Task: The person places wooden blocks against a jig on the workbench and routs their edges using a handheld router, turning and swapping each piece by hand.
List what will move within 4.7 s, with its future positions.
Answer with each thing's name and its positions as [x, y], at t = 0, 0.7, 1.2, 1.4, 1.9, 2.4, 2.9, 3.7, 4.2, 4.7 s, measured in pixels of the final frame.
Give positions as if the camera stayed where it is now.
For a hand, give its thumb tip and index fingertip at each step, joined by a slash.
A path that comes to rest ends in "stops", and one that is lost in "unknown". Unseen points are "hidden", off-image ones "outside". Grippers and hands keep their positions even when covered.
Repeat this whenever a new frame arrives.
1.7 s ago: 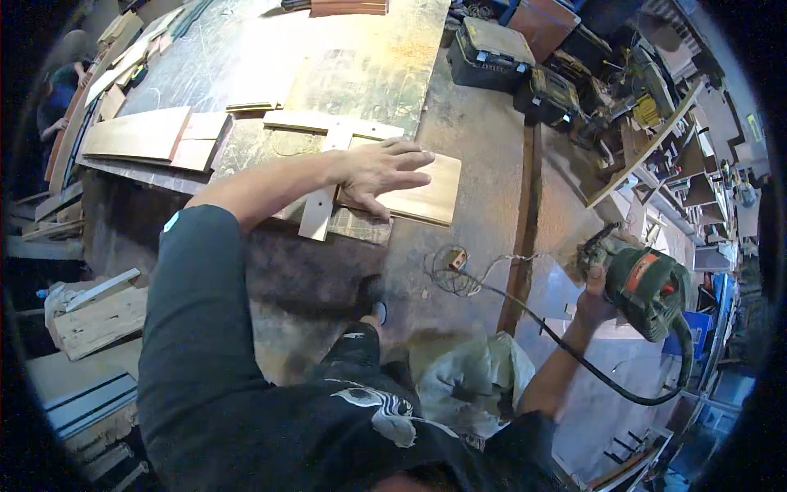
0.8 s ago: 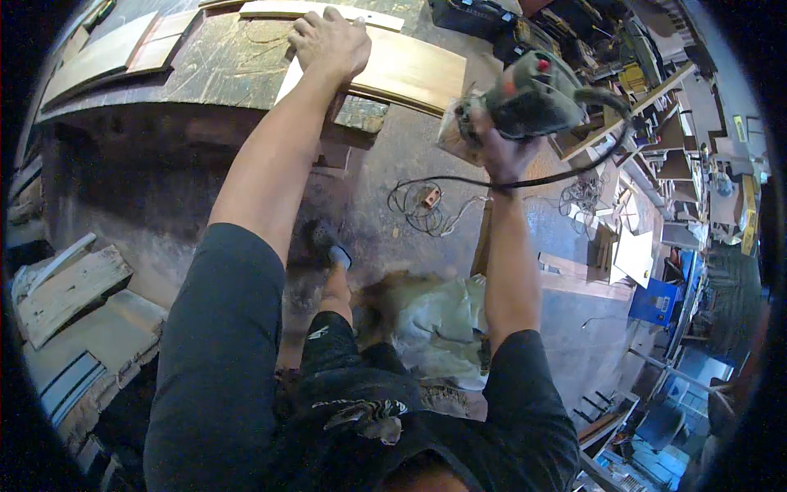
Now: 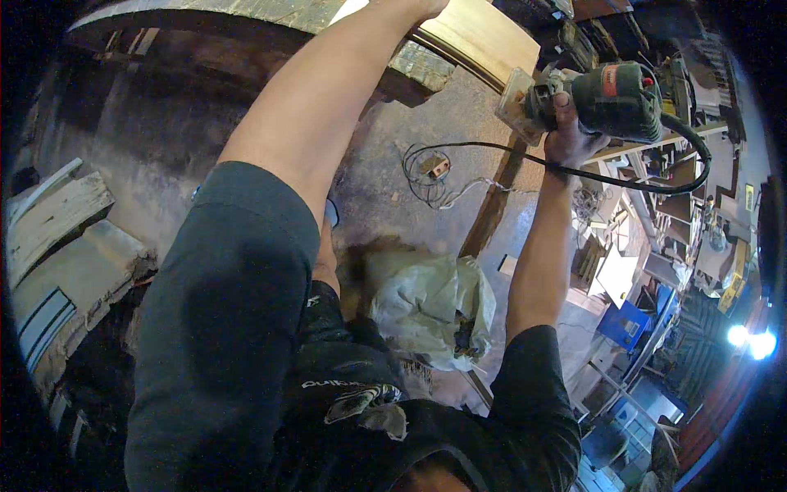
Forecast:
green handheld router: [596, 102] [595, 92] [596, 78] [598, 75] [600, 65] [598, 54] [598, 47] [601, 39] [597, 26] [671, 120]
light wooden board: [478, 36] [479, 36] [478, 34] [476, 32] [472, 34] [469, 34] [472, 36] [474, 35] [474, 31] [505, 40]
right hand: [563, 91]/[578, 82] [563, 84]/[580, 76] [555, 67]/[581, 61] [553, 64]/[575, 58] [556, 55]/[573, 49] [560, 42]/[580, 38] [560, 37]/[580, 35] [566, 24]/[585, 23] [563, 13]/[581, 13] [641, 104]/[660, 110]

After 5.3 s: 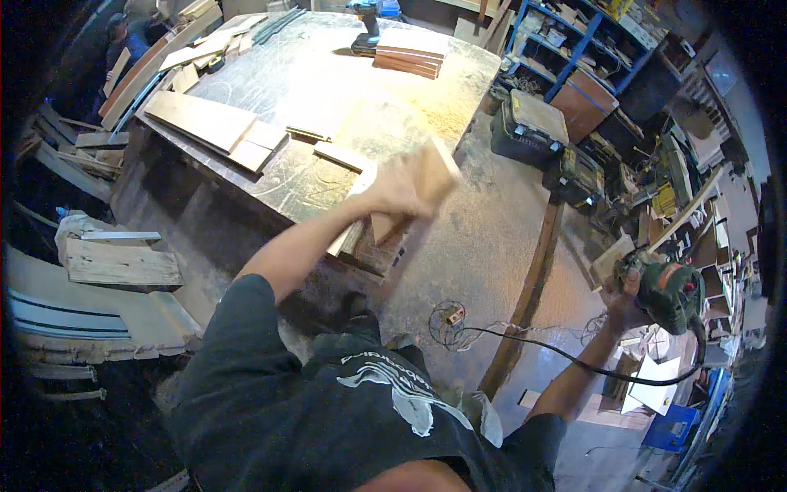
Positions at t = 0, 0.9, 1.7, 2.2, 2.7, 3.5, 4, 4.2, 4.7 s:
green handheld router: [658, 289] [661, 339] [635, 387] [597, 406] [561, 409] [548, 422] [568, 413] [573, 413] [571, 440]
light wooden board: [421, 182] [411, 38] [406, 44] stops
light wooden board: [318, 106] [318, 106] [397, 93] [378, 226] [399, 226] [400, 232] [402, 230] [409, 233] [398, 233]
left hand: [432, 220]/[413, 156] [414, 70]/[429, 35] [362, 60]/[390, 60] [350, 208]/[370, 212] [393, 215]/[384, 190] [410, 273]/[419, 235] [397, 292]/[420, 278] [399, 291]/[415, 278] [398, 289]/[406, 276]
right hand: [626, 298]/[644, 287] [643, 321]/[666, 322] [621, 358]/[642, 362] [565, 381]/[613, 388] [528, 378]/[576, 377] [517, 381]/[571, 382] [541, 377]/[588, 379] [541, 386]/[591, 380] [548, 406]/[598, 417]

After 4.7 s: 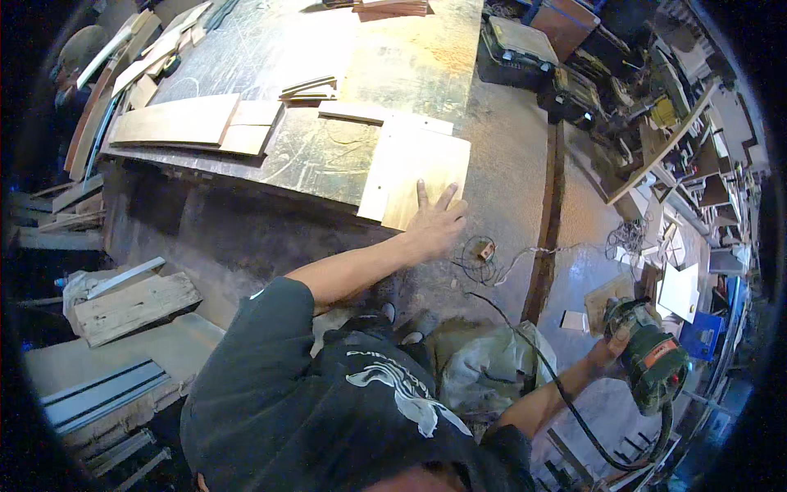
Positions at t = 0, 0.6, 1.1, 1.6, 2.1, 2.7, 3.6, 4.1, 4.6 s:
green handheld router: [648, 357] [655, 361] [651, 368] [653, 371] [663, 364] [653, 335] [590, 318] [545, 279] [521, 230]
light wooden board: [427, 178] [383, 150] [375, 160] [418, 182] [432, 172] [439, 167] [448, 171] [436, 160] [453, 157]
left hand: [450, 238]/[455, 221] [380, 182]/[373, 173] [341, 179]/[353, 166] [384, 200]/[399, 193] [408, 199]/[409, 199] [432, 178]/[393, 155] [415, 149]/[381, 134] [406, 136]/[372, 124] [409, 136]/[381, 128]
right hand: [625, 327]/[664, 332] [638, 333]/[663, 321] [632, 340]/[655, 314] [637, 337]/[673, 330] [642, 338]/[679, 330] [614, 312]/[648, 310] [536, 317]/[579, 304] [495, 251]/[539, 238] [471, 237]/[506, 215]

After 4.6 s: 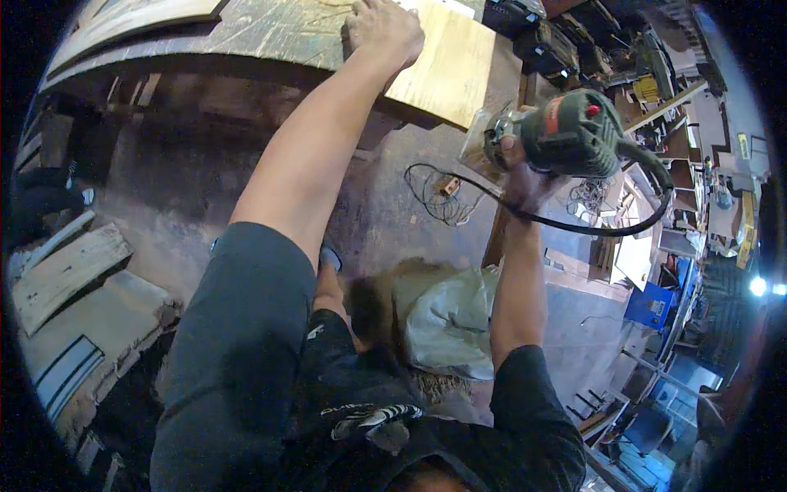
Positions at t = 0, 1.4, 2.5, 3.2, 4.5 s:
green handheld router: [559, 135] [556, 119] [555, 119] [555, 108] [535, 56]
light wooden board: [445, 64] [455, 85] [454, 77] [450, 74] [416, 66]
left hand: [417, 14]/[377, 5] [407, 13]/[385, 3] [407, 15]/[383, 4] [410, 13]/[379, 6] [391, 22]/[364, 5]
right hand: [495, 136]/[537, 117] [515, 117]/[531, 103] [512, 113]/[538, 98] [509, 111]/[535, 94] [497, 63]/[518, 41]

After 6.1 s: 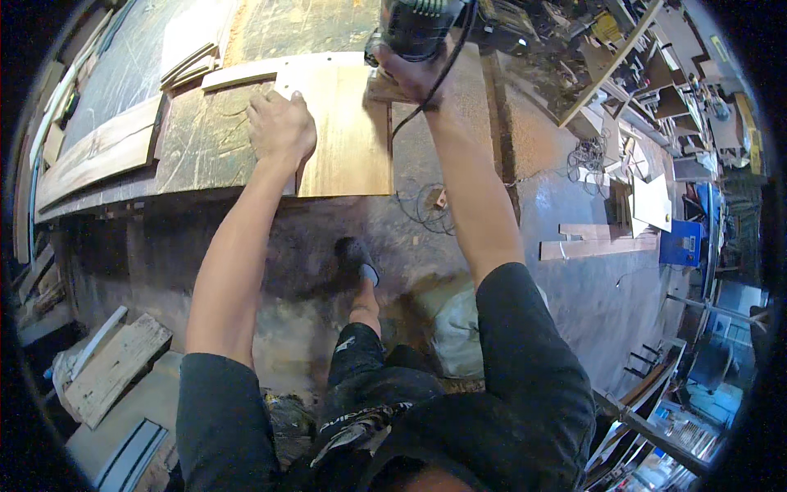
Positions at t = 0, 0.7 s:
green handheld router: [414, 27] [472, 8]
right hand: [374, 54]/[389, 26] [432, 20]/outside

